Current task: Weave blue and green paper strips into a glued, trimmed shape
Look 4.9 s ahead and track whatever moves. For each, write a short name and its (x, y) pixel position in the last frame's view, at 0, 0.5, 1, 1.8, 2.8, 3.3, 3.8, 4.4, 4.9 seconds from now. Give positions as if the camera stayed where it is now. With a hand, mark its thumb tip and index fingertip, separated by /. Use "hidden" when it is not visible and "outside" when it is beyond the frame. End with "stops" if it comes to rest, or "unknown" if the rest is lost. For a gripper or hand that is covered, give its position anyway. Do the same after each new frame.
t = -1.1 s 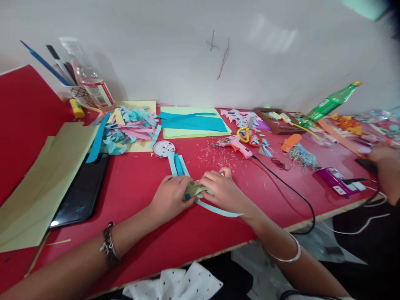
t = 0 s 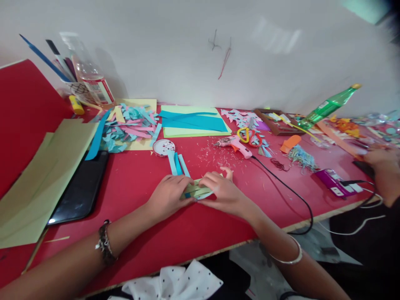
light blue paper strip: (198, 197) (196, 191) (196, 192) (200, 203) (200, 204) (201, 206) (201, 206) (201, 206) (196, 190)
left hand: (192, 198)/(192, 186) (190, 197)/(190, 191) (189, 195)/(192, 193) (190, 194)/(191, 192) (190, 194)/(192, 180) (187, 183)/(189, 189) (191, 189)/(190, 191) (188, 183)/(190, 190) (189, 181)/(189, 190)
right hand: (198, 198)/(200, 190) (203, 193)/(201, 193) (206, 188)/(204, 189) (202, 190)/(198, 192) (198, 179)/(199, 180) (205, 196)/(200, 188) (205, 182)/(199, 186) (207, 198)/(197, 194) (192, 192)/(193, 191)

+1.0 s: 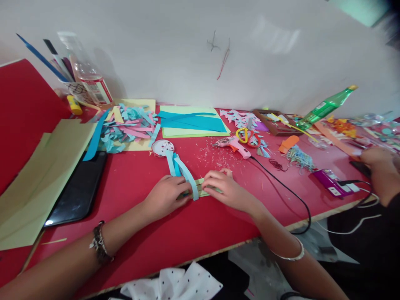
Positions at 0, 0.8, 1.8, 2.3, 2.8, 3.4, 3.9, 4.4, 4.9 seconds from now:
light blue paper strip: (195, 193) (199, 203) (199, 204) (200, 206) (200, 206) (200, 206) (195, 190) (193, 188) (188, 176)
left hand: (188, 196)/(191, 194) (189, 194)/(190, 193) (189, 194)/(191, 180) (186, 183)/(188, 190) (190, 189)/(189, 191) (187, 183)/(189, 190) (188, 181)/(188, 191) (191, 191)/(187, 185) (182, 193)/(183, 181)
right hand: (205, 189)/(202, 190) (201, 191)/(197, 193) (197, 180)/(198, 180) (204, 197)/(199, 189) (204, 183)/(198, 186) (206, 198)/(195, 195) (191, 192)/(192, 192) (197, 202)/(197, 187) (196, 200)/(193, 189)

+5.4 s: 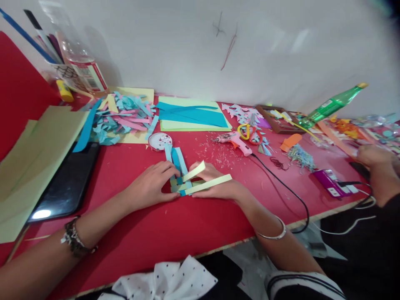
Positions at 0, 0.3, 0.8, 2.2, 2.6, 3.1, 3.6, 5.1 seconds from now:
left hand: (179, 192)/(179, 179) (180, 192)/(178, 182) (179, 194)/(177, 184) (178, 193)/(179, 186) (181, 193)/(180, 187) (177, 197)/(178, 187) (176, 196)/(175, 191) (172, 191)/(173, 187)
right hand: (192, 197)/(187, 182) (191, 196)/(186, 182) (188, 197)/(187, 186) (187, 192)/(187, 186) (188, 191)/(187, 186) (192, 179)/(193, 180) (195, 182)/(187, 169) (180, 193)/(181, 184)

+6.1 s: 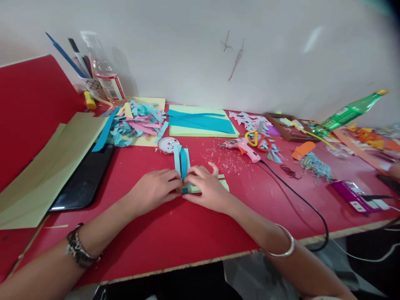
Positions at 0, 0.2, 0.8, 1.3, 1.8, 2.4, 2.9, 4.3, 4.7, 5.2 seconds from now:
left hand: (179, 192)/(178, 191) (178, 192)/(178, 191) (177, 190)/(179, 187) (178, 190)/(179, 184) (178, 189)/(179, 184) (179, 190)/(180, 175) (180, 185)/(181, 168) (181, 184)/(175, 158) stops
right hand: (183, 194)/(186, 186) (185, 192)/(186, 186) (185, 190)/(186, 185) (185, 192)/(186, 186) (189, 188)/(187, 185) (193, 186)/(189, 174) (192, 187)/(187, 176) (194, 183)/(197, 184) stops

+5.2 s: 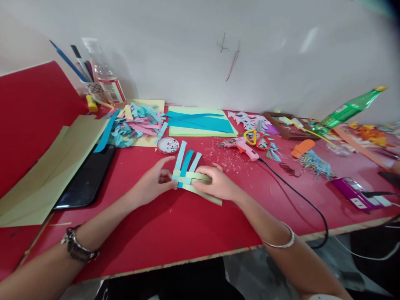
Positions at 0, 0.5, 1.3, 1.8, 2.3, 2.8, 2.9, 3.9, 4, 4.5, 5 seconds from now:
woven green and blue paper strips: (184, 178) (183, 187) (184, 188) stops
light blue paper strip: (193, 167) (190, 168) (186, 169) stops
left hand: (179, 182)/(176, 160) (180, 198)/(180, 179) (180, 198)/(181, 188) (177, 199)/(181, 194) (178, 198)/(183, 196) (178, 196)/(178, 188) (178, 197)/(180, 189) (176, 198)/(183, 198) stops
right hand: (193, 183)/(197, 183) (190, 198)/(192, 182) (187, 199)/(186, 188) (188, 197)/(186, 189) (192, 197)/(191, 192) (193, 199)/(194, 192) (193, 199)/(195, 192) (195, 196)/(198, 195) (195, 200)/(195, 192) (192, 199)/(189, 190) (190, 199)/(188, 191)

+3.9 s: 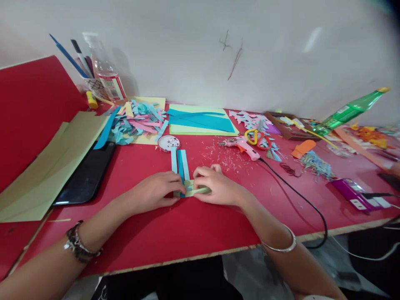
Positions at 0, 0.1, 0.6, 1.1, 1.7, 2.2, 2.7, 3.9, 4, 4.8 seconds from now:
right hand: (195, 194)/(198, 193) (195, 198)/(195, 191) (192, 197)/(189, 189) (190, 197)/(188, 189) (190, 197)/(185, 184) (191, 184)/(185, 177) (192, 182)/(183, 172) (191, 193)/(188, 183) (191, 198)/(188, 184) (190, 196)/(187, 187)

